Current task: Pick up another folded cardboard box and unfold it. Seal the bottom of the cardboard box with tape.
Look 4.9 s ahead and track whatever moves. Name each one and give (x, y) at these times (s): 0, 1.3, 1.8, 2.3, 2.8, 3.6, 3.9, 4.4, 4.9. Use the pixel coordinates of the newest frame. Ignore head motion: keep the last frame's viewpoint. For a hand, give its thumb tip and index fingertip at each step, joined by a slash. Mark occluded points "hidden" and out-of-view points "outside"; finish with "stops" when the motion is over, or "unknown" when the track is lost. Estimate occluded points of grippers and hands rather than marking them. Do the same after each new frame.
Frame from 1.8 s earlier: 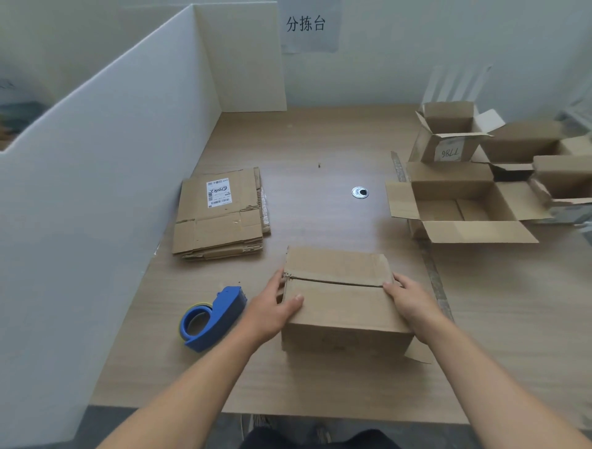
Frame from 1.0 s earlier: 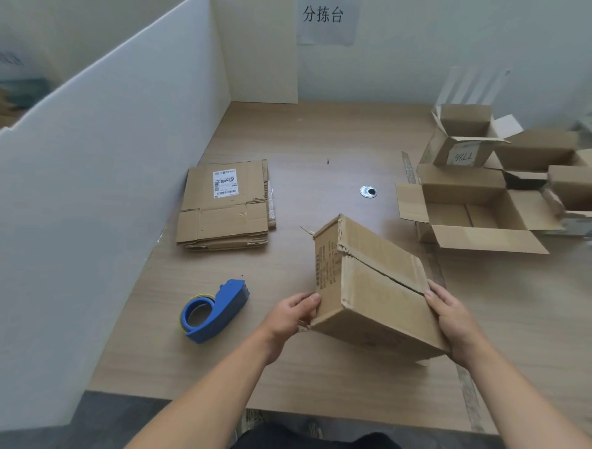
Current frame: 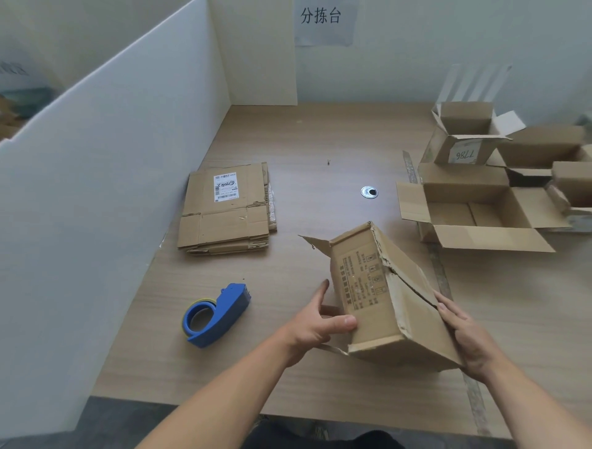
brown cardboard box: (388, 298) (319, 329) (313, 331) (316, 331) (315, 329) stops
blue tape dispenser: (216, 316) (216, 316) (216, 316) (216, 316) (193, 310) (273, 304) (274, 308) (281, 306) (298, 313)
left hand: (359, 322)/(329, 281) (300, 328)/(292, 295) (290, 328)/(277, 304) (289, 319)/(286, 297) (228, 299)/(226, 281) (242, 325)/(270, 297) (243, 310)/(273, 305) (254, 317)/(284, 302) (284, 336)/(305, 304)
right hand: (437, 307)/(428, 293) (352, 317)/(352, 301) (340, 313)/(337, 308) (342, 316)/(340, 307) (296, 323)/(303, 305) (311, 311)/(312, 282) (301, 314)/(295, 291) (312, 314)/(308, 310) (335, 309)/(333, 314)

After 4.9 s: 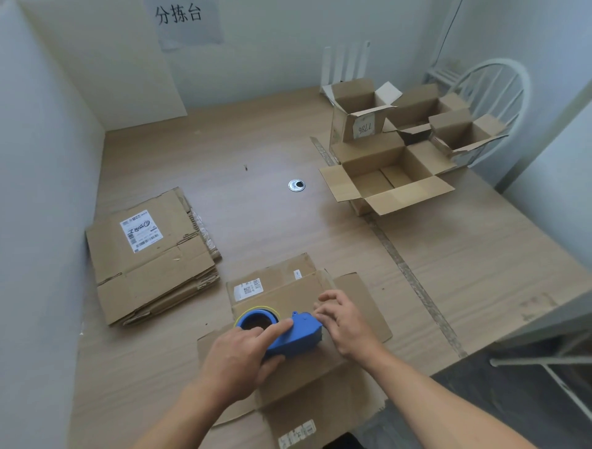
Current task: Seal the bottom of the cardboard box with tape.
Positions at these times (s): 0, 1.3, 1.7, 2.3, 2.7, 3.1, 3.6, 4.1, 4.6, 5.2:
brown cardboard box: (294, 341) (294, 341) (294, 341) (296, 342) (297, 338) (291, 343) (288, 343) (290, 338) (300, 323) (300, 318)
blue tape dispenser: (281, 333) (272, 333) (272, 332) (271, 331) (248, 347) (204, 372) (191, 383) (205, 387) (232, 387) (233, 399)
left hand: (280, 367)/(289, 324) (272, 372)/(280, 325) (271, 371)/(280, 323) (276, 360)/(281, 318) (240, 356)/(253, 314) (198, 372)/(214, 337) (183, 386)/(196, 357) (196, 391)/(203, 363) (219, 393)/(221, 364) (219, 408)/(222, 374)
right hand: (317, 314)/(316, 320) (342, 300)/(345, 313) (345, 297)/(351, 310) (335, 304)/(338, 318) (338, 299)/(340, 315) (335, 301)/(344, 326) (330, 301)/(334, 320) (265, 361)/(278, 320) (289, 335)/(287, 306) (274, 355)/(267, 326)

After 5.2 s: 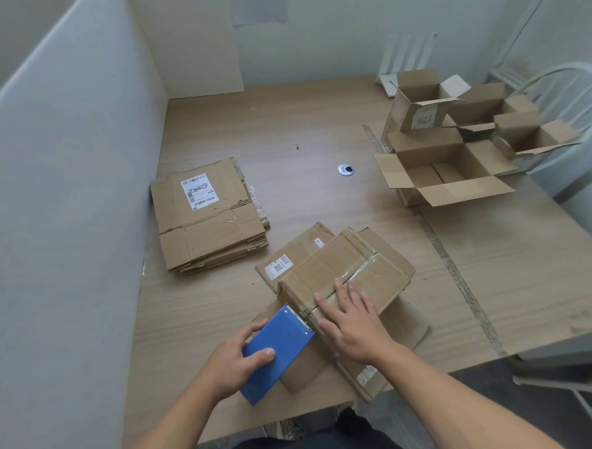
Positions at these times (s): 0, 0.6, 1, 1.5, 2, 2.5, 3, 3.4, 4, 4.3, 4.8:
brown cardboard box: (344, 292) (339, 296) (346, 293) (348, 291) (348, 289) (349, 287) (331, 283) (329, 286) (320, 291) stops
blue tape dispenser: (274, 354) (277, 350) (290, 341) (257, 359) (249, 358) (251, 355) (245, 336) (245, 332) (256, 315) (264, 316) (274, 322)
left hand: (274, 350)/(274, 324) (286, 335)/(279, 332) (292, 325)/(284, 324) (262, 342)/(262, 336) (248, 344)/(247, 321) (248, 342)/(245, 318) (245, 333)/(236, 307) (245, 337)/(235, 302) (258, 351)/(264, 310) (261, 345)/(268, 304) (262, 346)/(274, 296)
right hand: (321, 318)/(315, 291) (319, 318)/(311, 294) (320, 315)/(314, 291) (316, 318)/(314, 291) (306, 316)/(313, 293) (314, 309)/(310, 286) (335, 332)/(304, 295) (325, 346)/(307, 304) (313, 312)/(297, 287) (305, 300)/(292, 280) (300, 286)/(303, 291)

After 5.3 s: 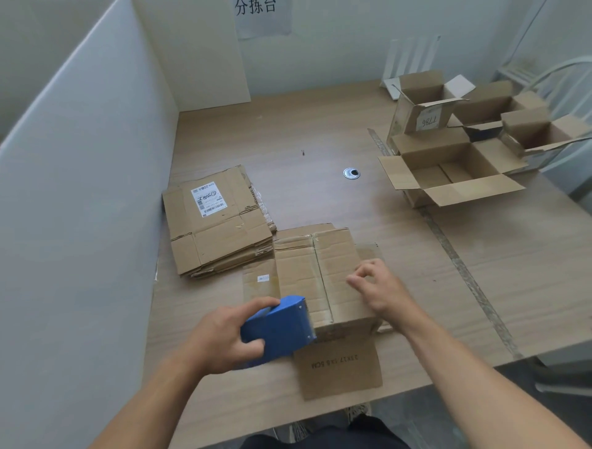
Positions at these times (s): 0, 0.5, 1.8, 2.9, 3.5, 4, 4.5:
blue tape dispenser: (274, 331) (282, 331) (280, 305) (298, 303) (287, 306) (292, 327) (295, 327)
left hand: (259, 346)/(283, 306) (270, 339)/(291, 297) (269, 333)/(290, 299) (296, 317)/(297, 289) (278, 320)/(295, 284) (292, 324)/(306, 292) (299, 321)/(310, 296)
right hand: (345, 279)/(352, 288) (381, 295)/(388, 305) (373, 271)/(374, 278) (381, 275)/(382, 284) (381, 288)/(386, 299) (395, 302)/(399, 315) (392, 307)/(396, 319)

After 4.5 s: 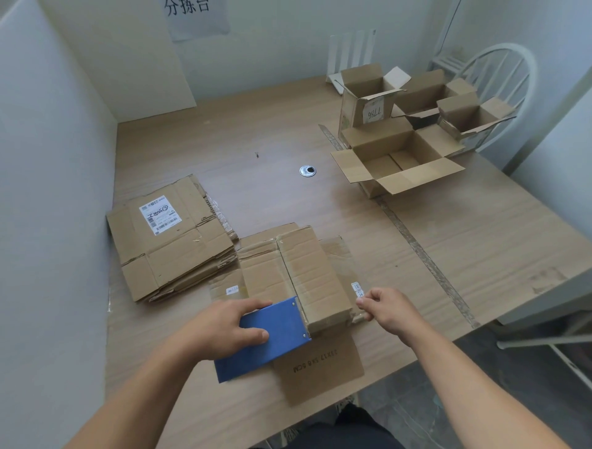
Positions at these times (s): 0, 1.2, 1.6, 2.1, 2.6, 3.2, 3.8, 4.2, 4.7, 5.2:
blue tape dispenser: (263, 339) (264, 337) (264, 336) (264, 337) (241, 346) (201, 357) (218, 349) (226, 338) (176, 356) (180, 363)
left hand: (266, 332)/(276, 303) (270, 327)/(276, 304) (271, 326)/(276, 304) (270, 326)/(276, 303) (246, 340)/(256, 315) (203, 352)/(217, 328) (224, 342)/(230, 307) (211, 343)/(217, 319) (180, 383)/(165, 335) (257, 344)/(245, 324)
right hand: (359, 299)/(363, 311) (344, 317)/(356, 318) (346, 312)/(352, 321) (311, 321)/(305, 281) (309, 316)/(303, 299) (305, 318)/(301, 298) (307, 316)/(303, 301) (304, 323)/(296, 297) (301, 323)/(291, 297) (327, 310)/(339, 282)

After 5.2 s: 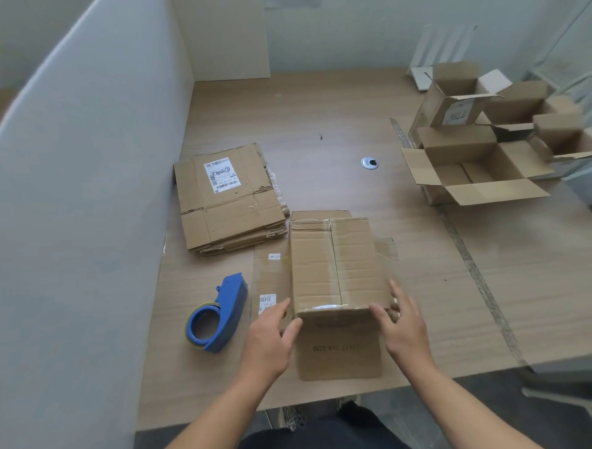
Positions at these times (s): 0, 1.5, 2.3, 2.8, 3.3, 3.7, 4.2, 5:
brown cardboard box: (337, 276) (362, 246) (378, 228) (378, 232) (377, 231) (382, 238) (382, 259) (379, 291)
left hand: (297, 318)/(288, 296) (319, 279)/(307, 264) (328, 242)/(321, 231) (325, 235)/(321, 239) (320, 245)/(318, 232) (335, 247)/(332, 246) (334, 256)/(318, 233) (331, 279)/(317, 257)
right hand: (371, 304)/(387, 280) (379, 272)/(378, 262) (410, 233)/(409, 243) (406, 225)/(416, 240) (423, 216)/(405, 231) (407, 233)/(402, 224) (413, 255)/(410, 242) (412, 270)/(431, 268)

